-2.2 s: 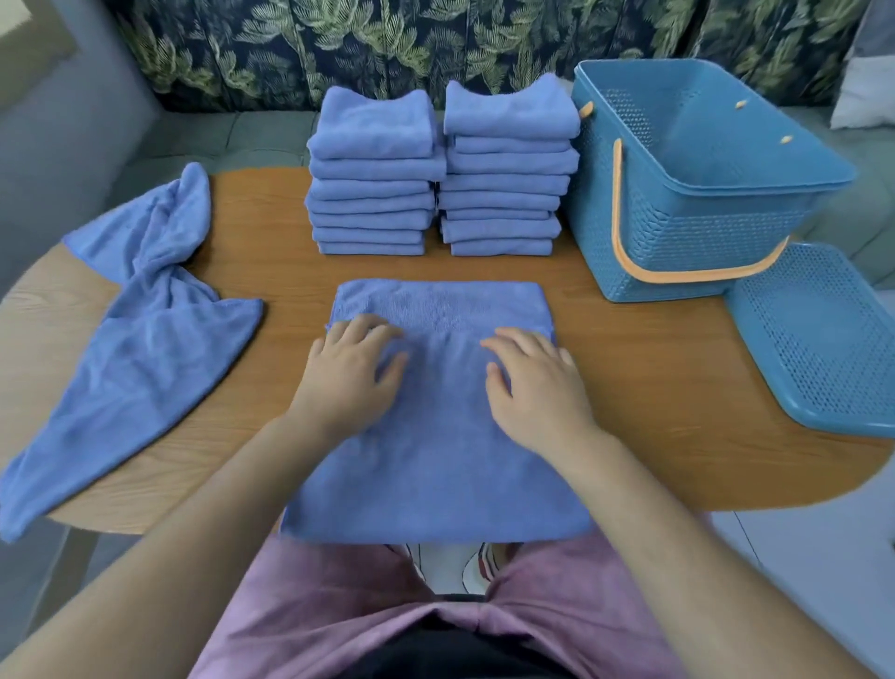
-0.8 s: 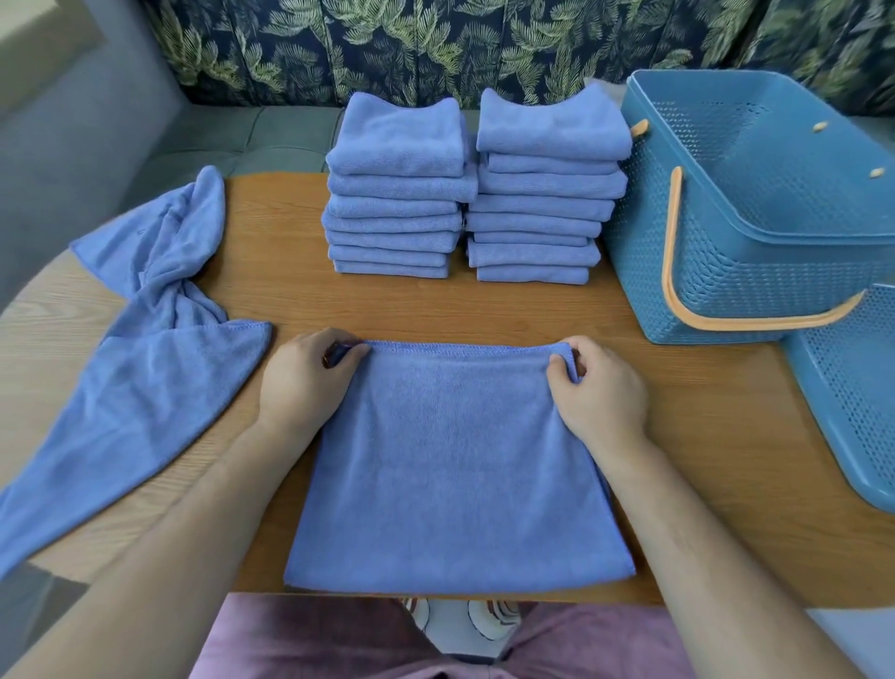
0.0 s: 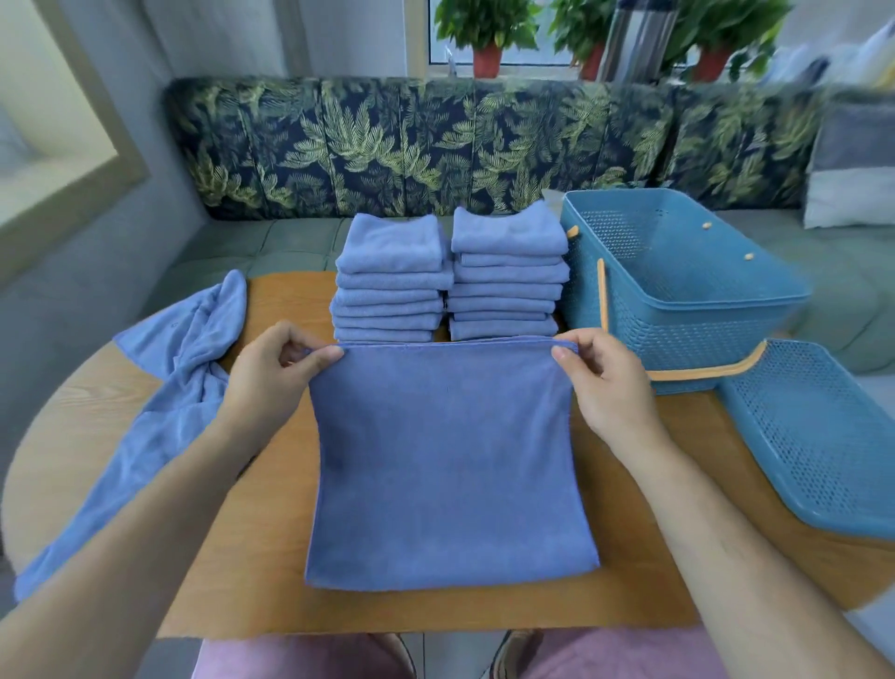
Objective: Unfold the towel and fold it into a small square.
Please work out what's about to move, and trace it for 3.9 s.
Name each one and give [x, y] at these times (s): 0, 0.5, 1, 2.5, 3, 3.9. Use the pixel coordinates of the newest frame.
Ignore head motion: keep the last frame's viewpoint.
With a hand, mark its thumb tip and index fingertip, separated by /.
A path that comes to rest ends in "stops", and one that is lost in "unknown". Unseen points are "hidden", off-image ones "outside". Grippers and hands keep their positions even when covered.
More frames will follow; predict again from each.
blue towel: [447, 462] [444, 286] [444, 450] [447, 459] [444, 461] [457, 467]
left hand: [339, 349]/[324, 354] [293, 223]/[297, 221] [324, 485]/[328, 487] [438, 445]/[440, 416] [389, 447]/[382, 409] [437, 460]/[444, 423]
right hand: [557, 351]/[555, 348] [600, 227]/[596, 213] [569, 518]/[561, 505] [453, 432]/[451, 395] [504, 447]/[516, 416] [467, 459]/[463, 428]

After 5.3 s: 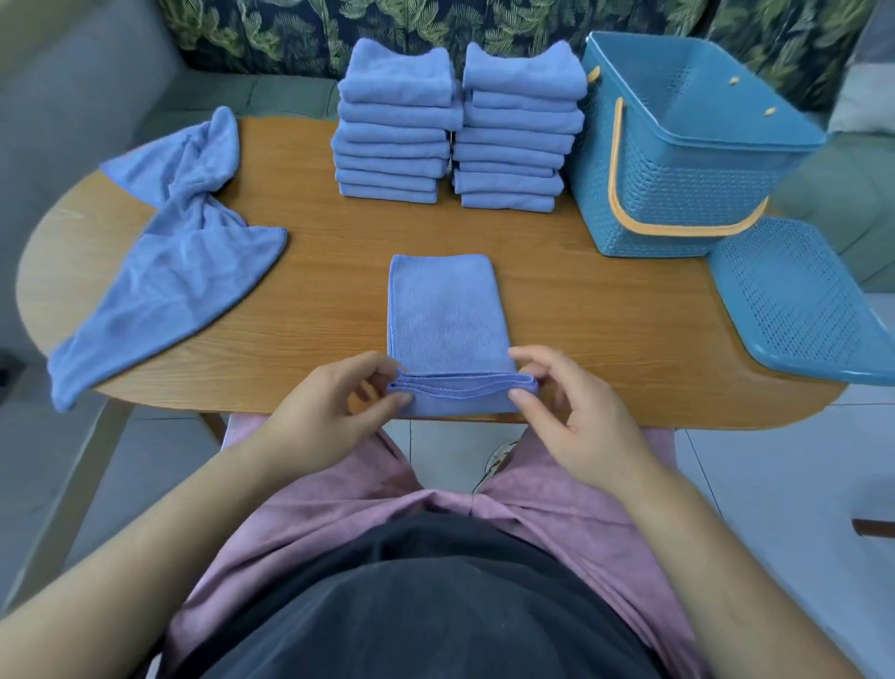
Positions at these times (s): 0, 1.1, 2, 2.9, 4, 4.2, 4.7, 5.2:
blue towel: [449, 336] [443, 303] [444, 299] [405, 26] [404, 58] stops
blue towel with Yoga Fitness print: [182, 252] [182, 252] [182, 252] [182, 252] [182, 252] [182, 252] [169, 233] [240, 279]
left hand: [411, 396]/[400, 384] [400, 280]/[409, 275] [423, 310]/[408, 285] [366, 20]/[366, 10] [321, 96]/[327, 74] [241, 163]/[246, 151] [209, 224]/[205, 215] [278, 268]/[271, 246]
right hand: [519, 391]/[511, 363] [486, 281]/[476, 266] [463, 304]/[481, 275] [429, 33]/[446, 3] [332, 85]/[327, 79] [265, 162]/[255, 137] [220, 216]/[222, 215] [296, 265]/[292, 259]

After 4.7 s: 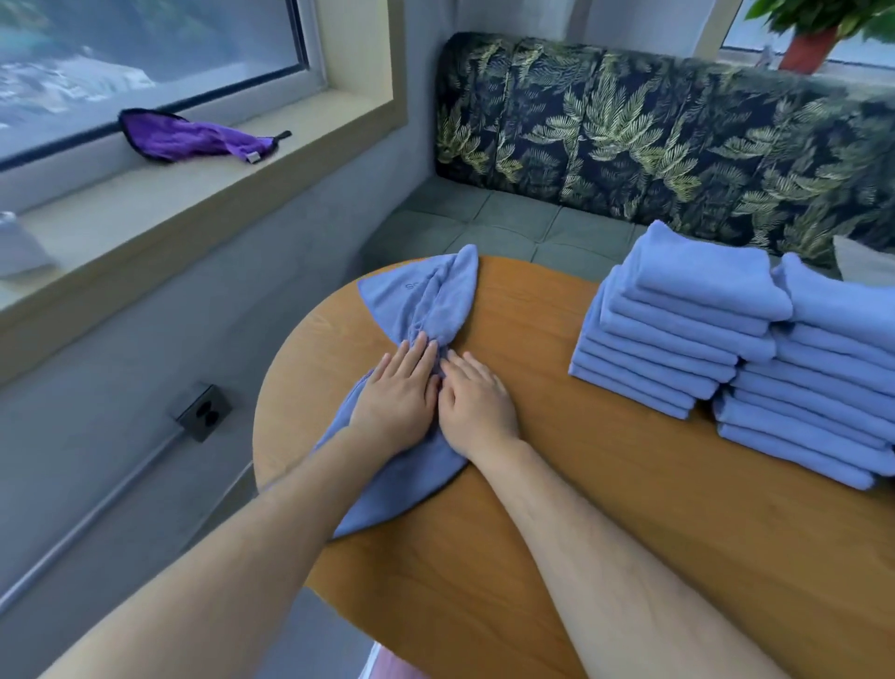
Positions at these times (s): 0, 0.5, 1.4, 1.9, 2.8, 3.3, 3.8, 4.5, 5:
blue towel with Yoga Fitness print: [403, 399] [469, 513] outside outside [733, 659] outside hidden hidden hidden
left hand: [433, 379]/[427, 356] [491, 467]/[485, 422] [603, 564]/[598, 569] [667, 536]/[697, 533] [567, 514]/[536, 479] [612, 434]/[595, 460] [694, 265]/[703, 270] outside [807, 184]/[811, 183]
right hand: [449, 380]/[443, 361] [513, 473]/[500, 442] [621, 553]/[628, 568] [695, 527]/[675, 540] [801, 634]/[793, 649] outside outside unknown

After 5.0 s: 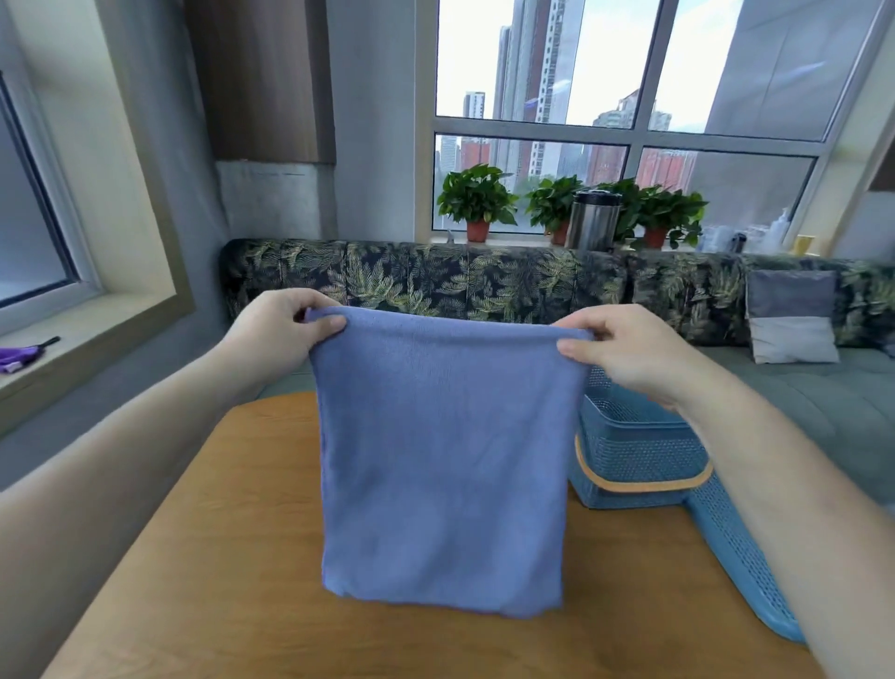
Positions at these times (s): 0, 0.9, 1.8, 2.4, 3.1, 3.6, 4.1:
blue towel with Yoga Fitness print: [447, 455] [439, 537] [437, 568] [443, 610] [445, 629] [448, 621] [447, 617]
left hand: [342, 319]/[344, 319] [349, 565]/[322, 603] [365, 580]/[358, 609] [425, 586]/[424, 560] [403, 502]/[393, 500] [376, 494]/[369, 496] [377, 489]/[372, 485]
right hand: [560, 349]/[547, 340] [544, 591]/[542, 599] [528, 584]/[534, 610] [484, 582]/[487, 559] [500, 495]/[504, 493] [529, 496]/[530, 495] [528, 496]/[528, 492]

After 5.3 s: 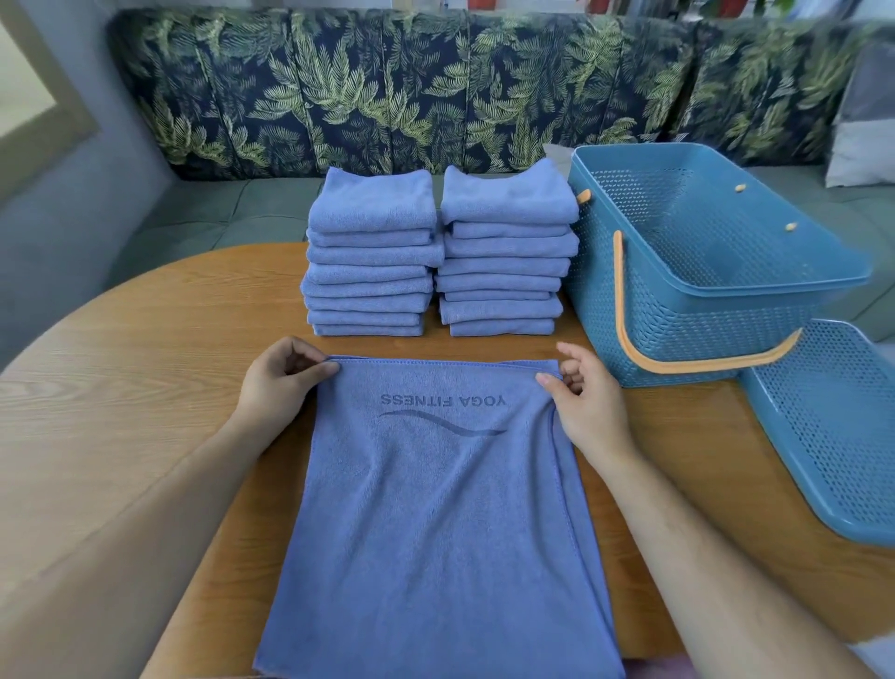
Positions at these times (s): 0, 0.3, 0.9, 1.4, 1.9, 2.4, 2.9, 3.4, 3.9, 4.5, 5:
blue towel with Yoga Fitness print: [441, 511] [432, 491] [399, 305] [420, 427] [412, 287] [431, 536] [428, 459] [430, 442] [423, 443] [430, 442] [439, 459]
left hand: [336, 368]/[321, 364] [306, 334]/[309, 340] [142, 155]/[139, 179] [108, 123]/[118, 156] [132, 200]/[140, 203] [260, 554]/[254, 543] [298, 401]/[297, 408] [325, 381]/[309, 387] [388, 430]/[380, 388] [413, 424]/[418, 405] [414, 438]/[410, 424]
right hand: [540, 376]/[549, 353] [545, 338]/[546, 348] [619, 157]/[603, 189] [702, 118]/[691, 137] [676, 219]/[661, 206] [629, 518]/[621, 517] [548, 390]/[554, 390] [534, 380]/[540, 378] [448, 427]/[458, 386] [425, 457]/[433, 440] [438, 439]/[438, 422]

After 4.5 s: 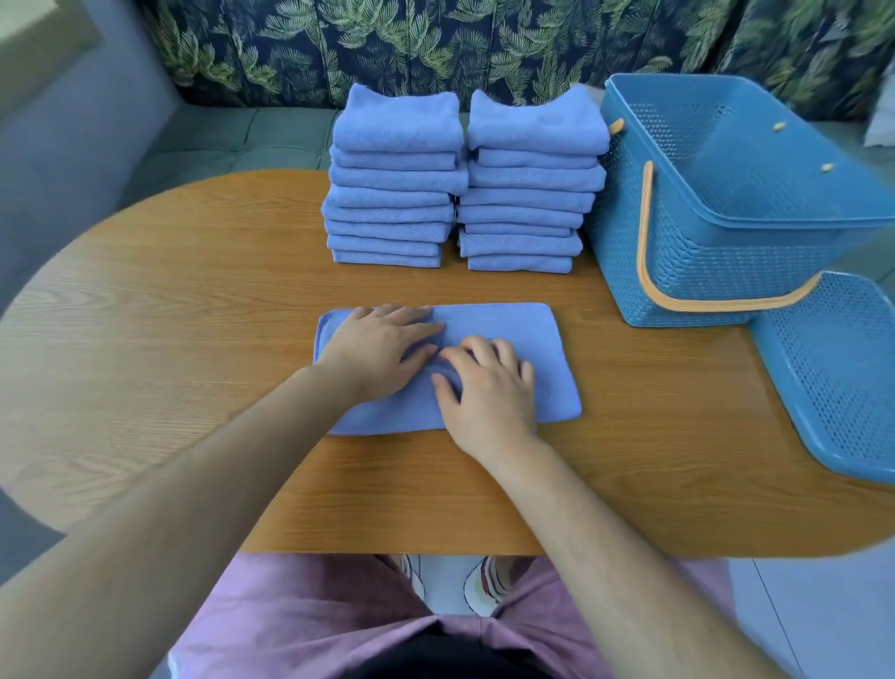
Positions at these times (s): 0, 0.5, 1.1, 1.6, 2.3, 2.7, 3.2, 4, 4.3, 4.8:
blue towel with Yoga Fitness print: [445, 367] [453, 382] [460, 380] [461, 397] [460, 462] [459, 398] [455, 384] [456, 389] [461, 362] [461, 353]
left hand: [430, 347]/[434, 333] [431, 361]/[427, 349] [388, 362]/[390, 345] [410, 486]/[413, 464] [383, 468]/[384, 454] [401, 336]/[410, 339] [448, 368]/[457, 336] [434, 382]/[417, 340] [440, 360]/[425, 333] [437, 358]/[431, 326]
right hand: [440, 379]/[447, 365] [453, 363]/[453, 349] [535, 376]/[535, 361] [486, 529]/[499, 478] [531, 493]/[541, 472] [512, 368]/[515, 351] [473, 373]/[470, 338] [488, 388]/[512, 356] [481, 363]/[506, 339] [483, 359]/[502, 329]

